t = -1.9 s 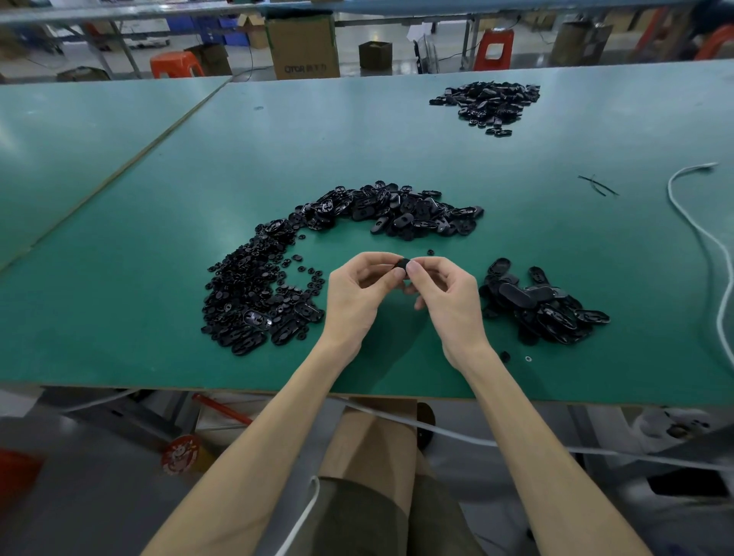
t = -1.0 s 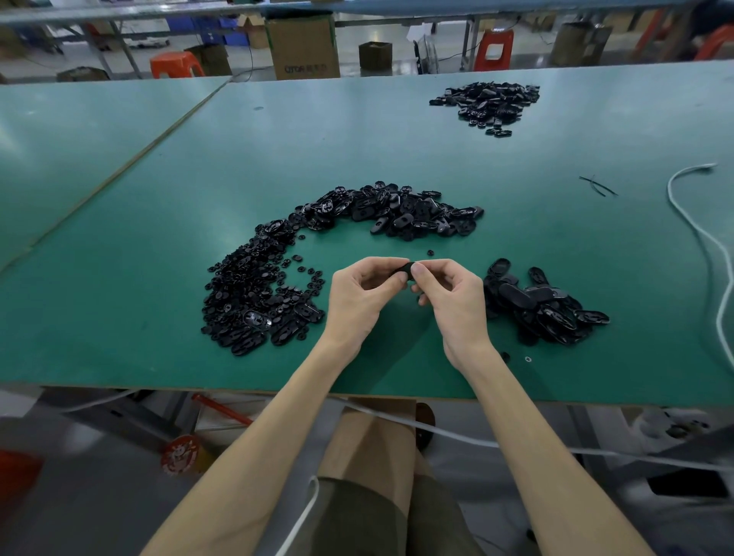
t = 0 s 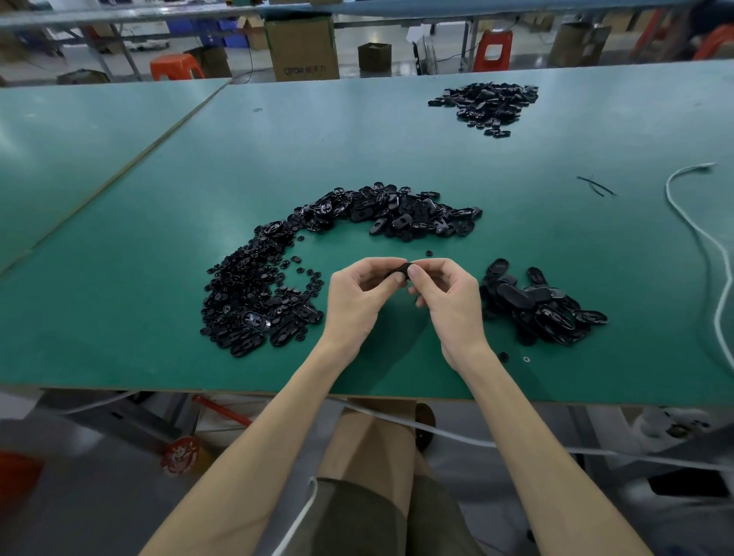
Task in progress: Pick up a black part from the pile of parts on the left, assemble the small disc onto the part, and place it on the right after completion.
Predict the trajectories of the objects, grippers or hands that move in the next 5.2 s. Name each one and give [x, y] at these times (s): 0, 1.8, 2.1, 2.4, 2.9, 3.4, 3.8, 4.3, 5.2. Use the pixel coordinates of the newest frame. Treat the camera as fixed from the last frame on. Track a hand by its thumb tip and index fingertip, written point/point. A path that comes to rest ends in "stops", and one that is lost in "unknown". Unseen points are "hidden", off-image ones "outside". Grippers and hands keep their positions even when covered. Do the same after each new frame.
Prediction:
black oval plastic part: [401, 269] [501, 272] hidden hidden hidden hidden hidden hidden hidden
black oval plastic part: hidden hidden hidden hidden hidden hidden hidden [409, 258] [396, 276]
left hand: [402, 278]/[403, 266] [491, 264]/[503, 262] [407, 247]/[422, 237] [382, 249]/[388, 211] [395, 272]/[400, 232] [390, 258]/[391, 245] [396, 269]/[402, 257] [397, 250]/[399, 248] [322, 285]/[317, 279]

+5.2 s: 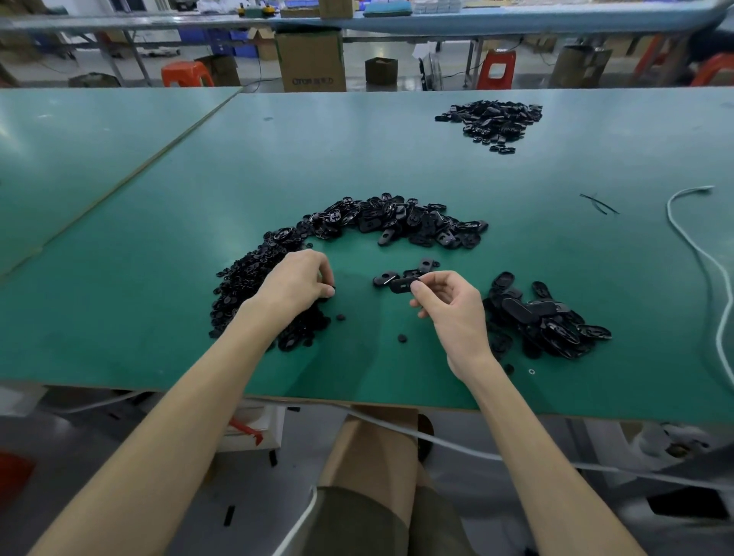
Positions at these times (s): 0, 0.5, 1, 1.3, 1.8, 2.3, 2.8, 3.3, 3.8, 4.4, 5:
left hand: [330, 291]/[325, 286] [384, 274]/[377, 271] [403, 288]/[396, 283] [402, 284]/[397, 279] [406, 291]/[400, 286] [407, 294]/[393, 274] [406, 296]/[395, 274] [408, 298]/[404, 284] [401, 288]/[400, 268] [416, 293]/[406, 278] [413, 292]/[414, 278]

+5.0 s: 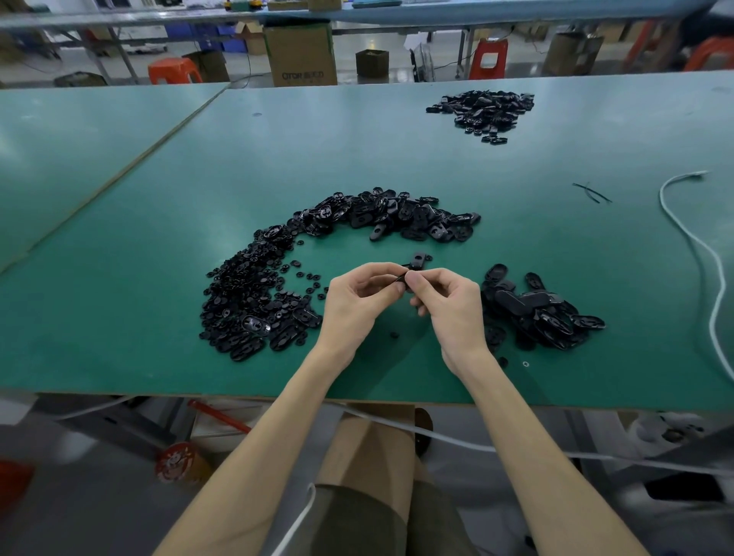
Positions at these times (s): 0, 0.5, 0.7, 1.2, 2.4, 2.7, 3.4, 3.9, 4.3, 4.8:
black oval plastic part: hidden hidden hidden hidden [380, 269] [381, 264] [404, 272] [410, 272] [407, 277] [405, 279]
left hand: [405, 287]/[405, 273] [395, 291]/[402, 279] [401, 289]/[401, 276] [401, 287]/[400, 275] [383, 268]/[374, 263] [388, 267]/[385, 264] [410, 279]/[412, 264] [341, 248]/[351, 231] [287, 246]/[267, 236] [314, 261]/[315, 258]
right hand: [410, 275]/[407, 279] [403, 280]/[402, 285] [407, 277]/[406, 283] [409, 276]/[408, 281] [415, 280]/[401, 278] [418, 278]/[405, 275] [422, 273]/[417, 274] [429, 271]/[423, 273] [422, 272]/[418, 275] [420, 274]/[415, 276]

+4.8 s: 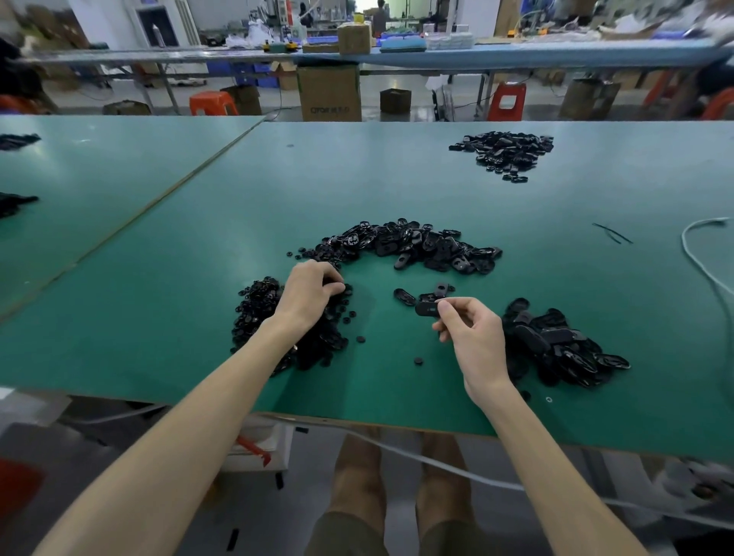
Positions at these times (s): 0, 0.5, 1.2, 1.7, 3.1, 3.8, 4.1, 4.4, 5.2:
black oval plastic part: [429, 308] [428, 310] [427, 309] [429, 307] [423, 301] [421, 303] [421, 304] [417, 303] [412, 299]
left hand: [341, 286]/[341, 284] [367, 283]/[364, 283] [399, 286]/[397, 289] [403, 293]/[403, 288] [415, 298]/[409, 296] [419, 306]/[410, 305] [422, 311]/[412, 308] [423, 312]/[406, 298] [422, 313]/[419, 298]
right hand: [443, 304]/[439, 306] [443, 306]/[439, 309] [442, 306]/[438, 308] [444, 304]/[439, 306] [435, 304]/[435, 309] [427, 310]/[430, 313] [428, 312]/[431, 315] [429, 314]/[431, 316] [427, 312]/[424, 313]

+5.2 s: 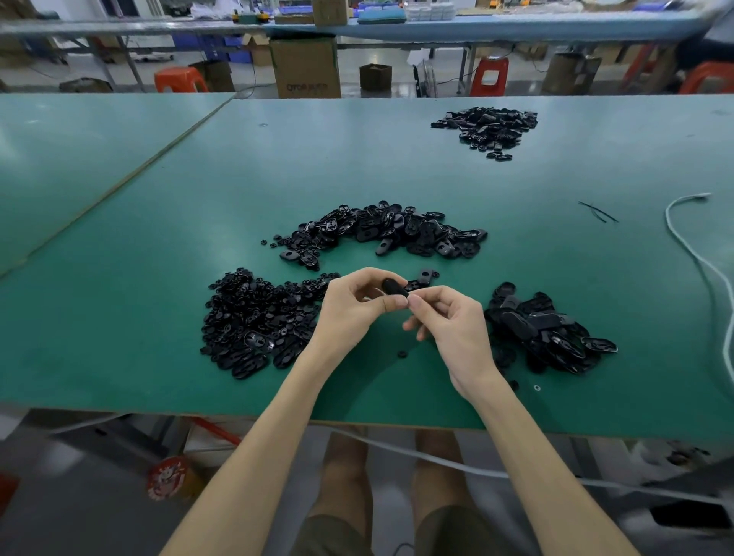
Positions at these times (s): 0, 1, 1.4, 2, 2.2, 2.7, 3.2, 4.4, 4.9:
black oval plastic part: [395, 288] [400, 296] [401, 298] [402, 299] [405, 299] [400, 286] [520, 292] hidden hidden
black oval plastic part: [388, 288] [388, 288] [388, 288] [388, 288] [388, 288] [388, 288] [388, 288] [422, 292] [415, 300]
left hand: [406, 303]/[402, 287] [402, 300]/[405, 290] [401, 302]/[406, 291] [400, 303]/[406, 293] [402, 304]/[406, 291] [396, 290]/[403, 282] [507, 287]/[512, 279] [389, 283]/[382, 273] [332, 276]/[335, 276]
right hand: [411, 301]/[408, 302] [417, 297]/[415, 296] [419, 296]/[416, 295] [420, 297]/[417, 300] [420, 296]/[418, 299] [422, 298]/[418, 292] [438, 300]/[425, 293] [429, 293]/[425, 292] [421, 298]/[418, 293]

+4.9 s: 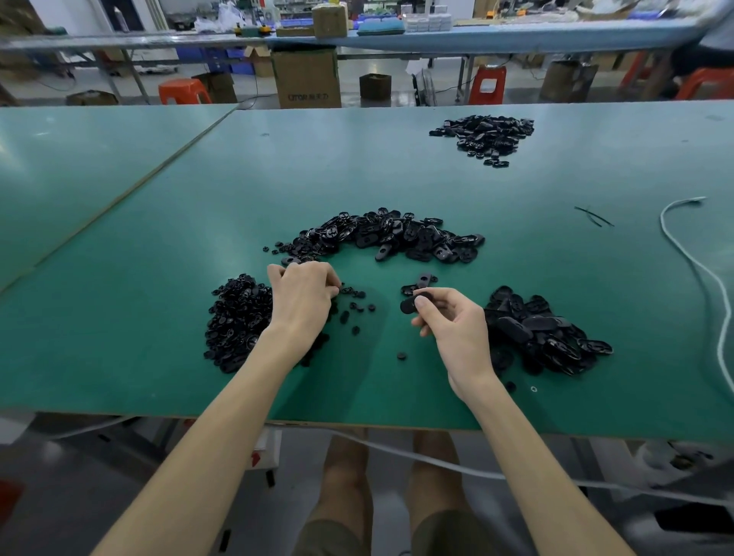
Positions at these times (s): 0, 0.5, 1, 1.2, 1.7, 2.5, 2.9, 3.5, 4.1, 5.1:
left hand: [333, 281]/[336, 281] [368, 278]/[369, 276] [400, 286]/[401, 293] [397, 291]/[401, 290] [406, 297]/[410, 294] [401, 293]/[407, 284] [405, 297]/[405, 293] [407, 300]/[406, 300] [411, 303]/[415, 296] [408, 299]/[408, 299]
right hand: [420, 302]/[417, 297] [423, 299]/[415, 296] [431, 293]/[426, 294] [430, 295]/[425, 294] [433, 292]/[441, 288] [427, 298]/[428, 273] [421, 299]/[421, 282] [416, 303]/[417, 287] [422, 301]/[427, 286] [413, 307]/[423, 297]

